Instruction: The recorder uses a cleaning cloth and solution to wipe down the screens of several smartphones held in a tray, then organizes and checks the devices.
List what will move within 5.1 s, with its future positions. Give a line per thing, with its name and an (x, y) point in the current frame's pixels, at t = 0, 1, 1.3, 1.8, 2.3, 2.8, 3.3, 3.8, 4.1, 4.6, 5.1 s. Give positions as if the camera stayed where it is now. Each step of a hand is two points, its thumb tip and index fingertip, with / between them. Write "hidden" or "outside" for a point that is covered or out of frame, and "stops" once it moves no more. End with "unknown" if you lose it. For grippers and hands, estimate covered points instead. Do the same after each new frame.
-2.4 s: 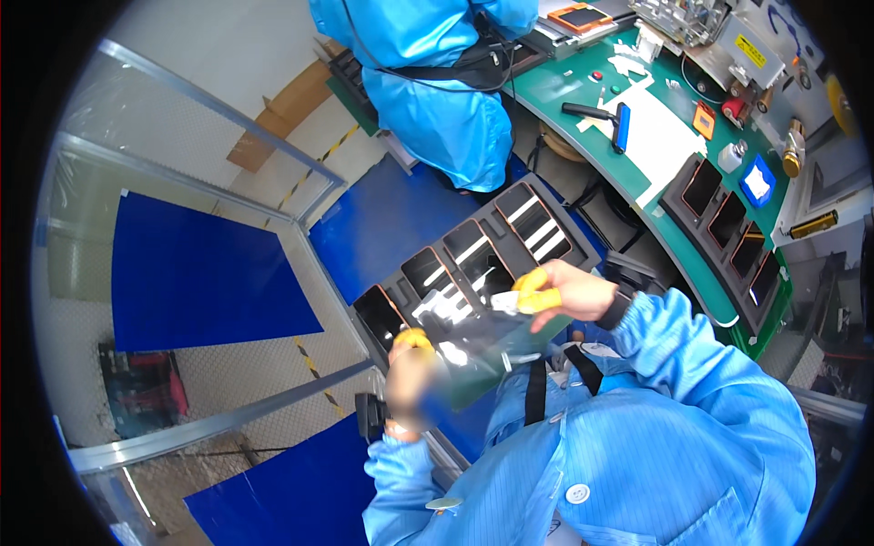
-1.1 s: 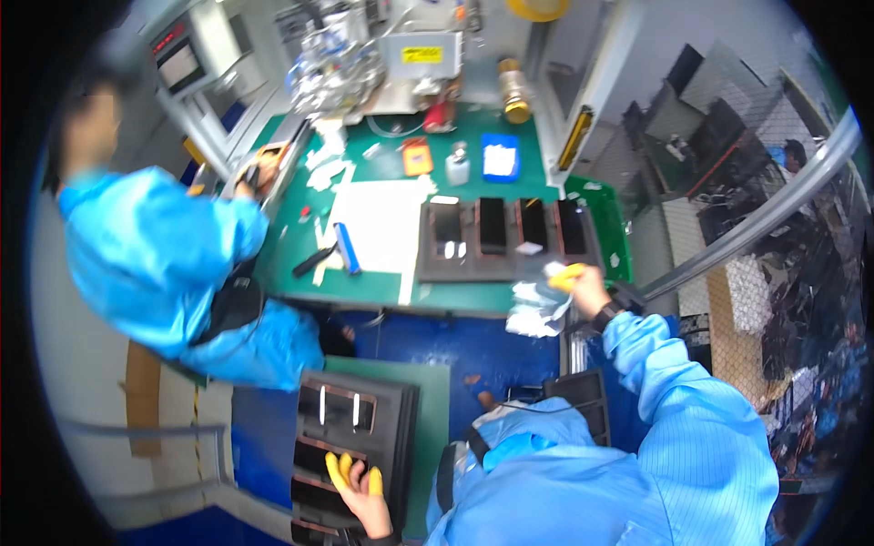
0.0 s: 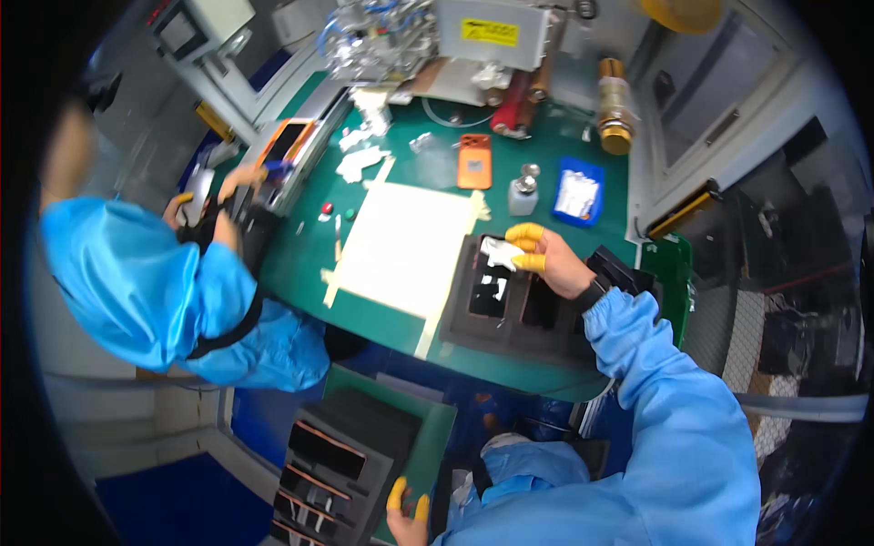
white cleaning cloth: (501, 253) (445, 407) (453, 419) (443, 428) (452, 436) (429, 427) (434, 448) (439, 437) (448, 436) (432, 415) (435, 432)
left hand: (424, 498)/(396, 476) (430, 433)/(411, 395) (436, 430)/(417, 395) (402, 426)/(414, 392) (443, 465)/(400, 397) (404, 440)/(402, 411) (408, 447)/(427, 424) (444, 459)/(428, 419) (451, 455)/(419, 408) (424, 434)/(408, 407) (426, 434)/(432, 414)
right hand: (512, 263)/(505, 242) (445, 395)/(434, 396) (460, 412)/(446, 400) (475, 467)/(455, 463) (459, 429)/(448, 415) (445, 447)/(427, 431) (456, 470)/(438, 457) (447, 448)/(435, 407) (446, 447)/(437, 411) (447, 431)/(438, 416) (449, 447)/(434, 435)

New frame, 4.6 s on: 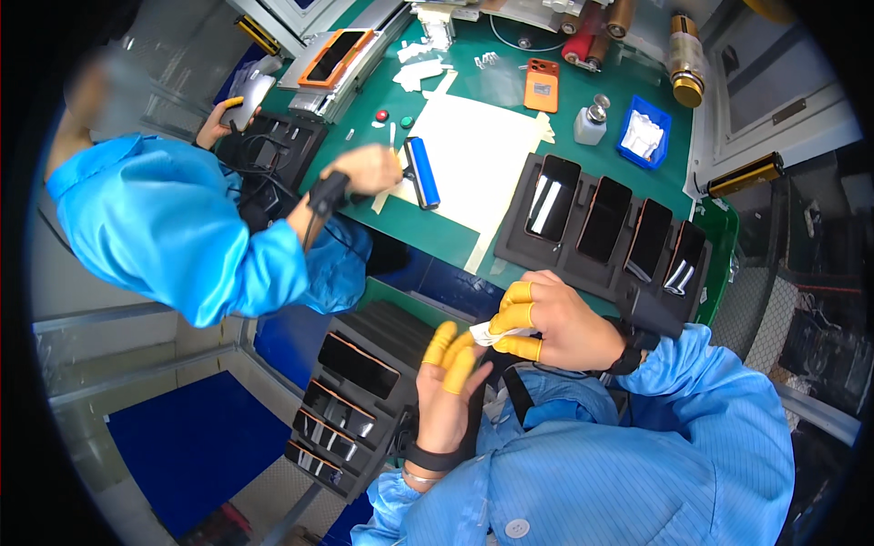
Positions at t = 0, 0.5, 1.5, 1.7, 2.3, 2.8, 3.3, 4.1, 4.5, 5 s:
white cleaning cloth: (489, 333) (486, 353) (499, 340) (506, 338) (506, 324) (603, 111) (601, 121) (329, 354) (339, 348) (402, 383)
left hand: (473, 355)/(456, 325) (475, 354)/(483, 334) (512, 359)/(477, 307) (506, 352)/(483, 310) (502, 334)/(489, 306) (439, 370)/(418, 346) (422, 424)/(401, 410) (444, 414)/(417, 395) (434, 406)/(419, 392) (435, 407)/(419, 396)
right hand: (502, 352)/(495, 334) (501, 370)/(487, 356) (516, 347)/(508, 338) (521, 344)/(510, 333) (528, 335)/(527, 328) (600, 120)/(600, 113) (600, 125)/(598, 125) (348, 345)/(335, 350) (356, 339)/(343, 346) (410, 376)/(401, 373)

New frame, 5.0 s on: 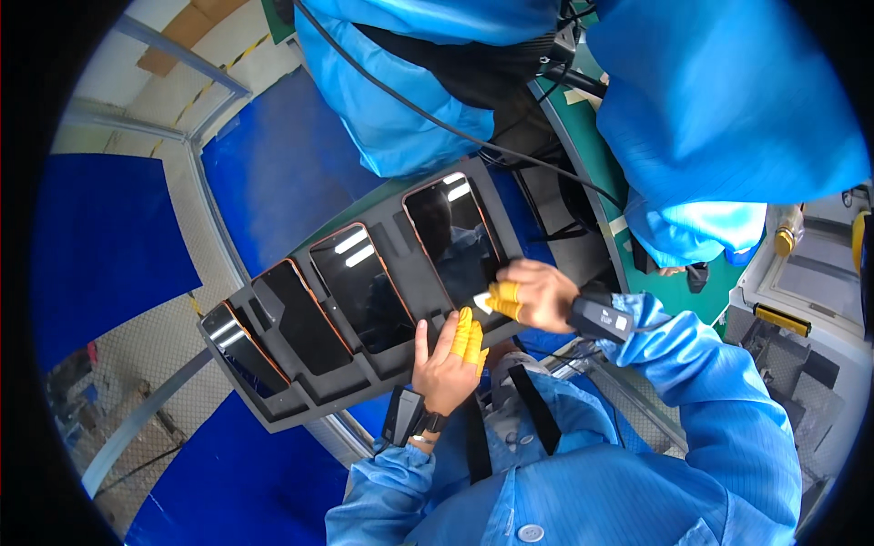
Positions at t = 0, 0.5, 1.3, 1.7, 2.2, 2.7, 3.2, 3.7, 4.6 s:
white cleaning cloth: (483, 302) (456, 287) (439, 284) (490, 307) (442, 224) (345, 241) (362, 274) (365, 323) (412, 306)
left hand: (483, 349)/(474, 325) (482, 348)/(471, 326) (480, 349)/(470, 330) (472, 347)/(462, 326) (476, 345)/(462, 324) (442, 370)/(431, 346) (408, 380)/(401, 359) stops
right hand: (500, 298)/(496, 288) (475, 282)/(470, 275) (467, 295)/(462, 282) (513, 321)/(509, 312) (470, 232)/(464, 222) (380, 238)/(358, 237) (385, 284)/(374, 277) (377, 321)/(373, 308) (443, 309)/(425, 305)

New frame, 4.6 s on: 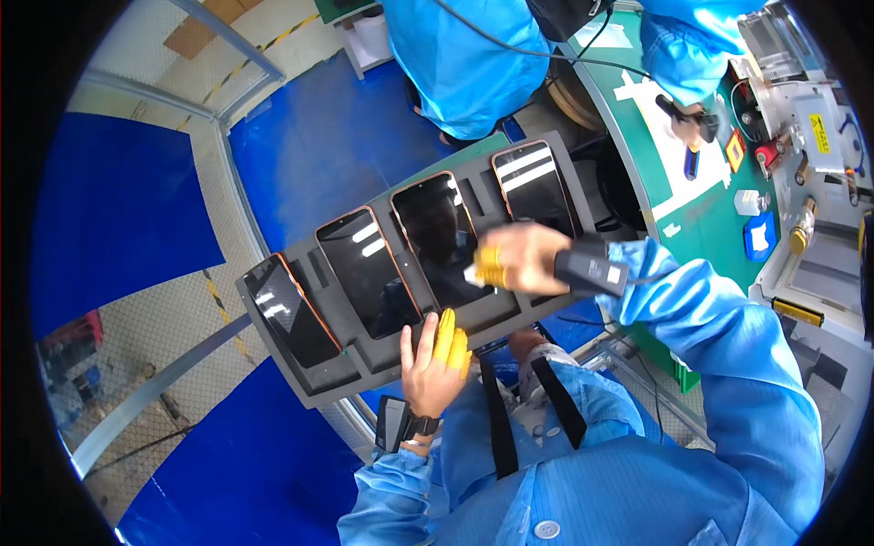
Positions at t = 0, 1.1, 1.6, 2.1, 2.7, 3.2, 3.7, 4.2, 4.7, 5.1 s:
white cleaning cloth: (474, 274) (358, 229) (343, 258) (344, 285) (414, 319) (398, 327) (268, 277) (303, 300) (280, 306) (267, 281)
left hand: (465, 352)/(457, 331) (427, 368)/(408, 345) (432, 365)/(413, 344) (431, 367)/(413, 345) (431, 364)/(409, 348) (433, 364)/(409, 347) (381, 388)/(345, 365) (387, 388)/(351, 366) stops
right hand: (505, 279)/(488, 274) (396, 246)/(369, 245) (374, 275)/(366, 266) (372, 299)/(356, 287) (436, 314)/(421, 311) (412, 323)/(405, 318) (287, 273)/(278, 271) (333, 312)/(316, 307) (300, 314)/(291, 305) (295, 298)/(277, 287)

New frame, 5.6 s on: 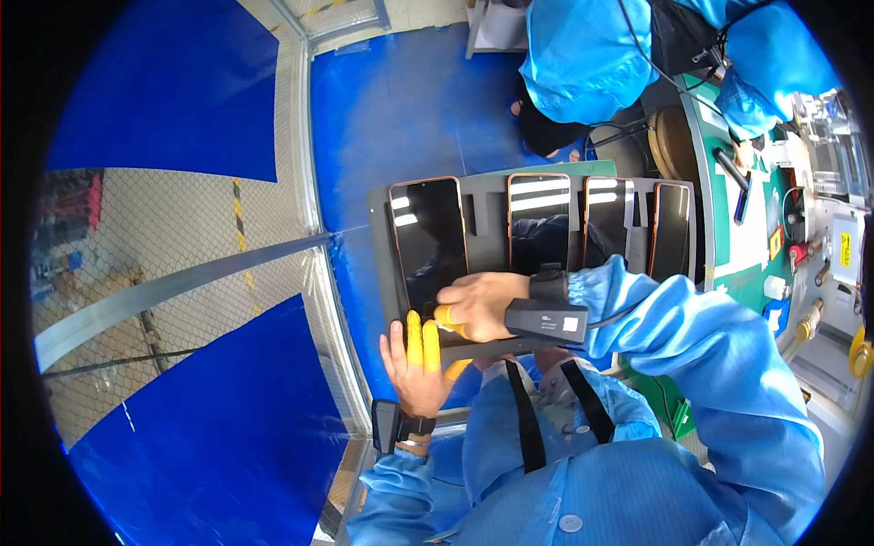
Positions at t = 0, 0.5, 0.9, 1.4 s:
white cleaning cloth: (441, 324) (433, 299) (670, 235) (661, 258)
black foam tray with four phones: (544, 259) (544, 259) (544, 259) (551, 241)
left hand: (471, 357)/(426, 321) (464, 359)/(423, 322) (405, 333)/(350, 308) (347, 265)/(338, 260)
right hand: (477, 336)/(471, 323) (469, 317)/(461, 310) (671, 245)/(664, 230) (661, 252)/(655, 247)

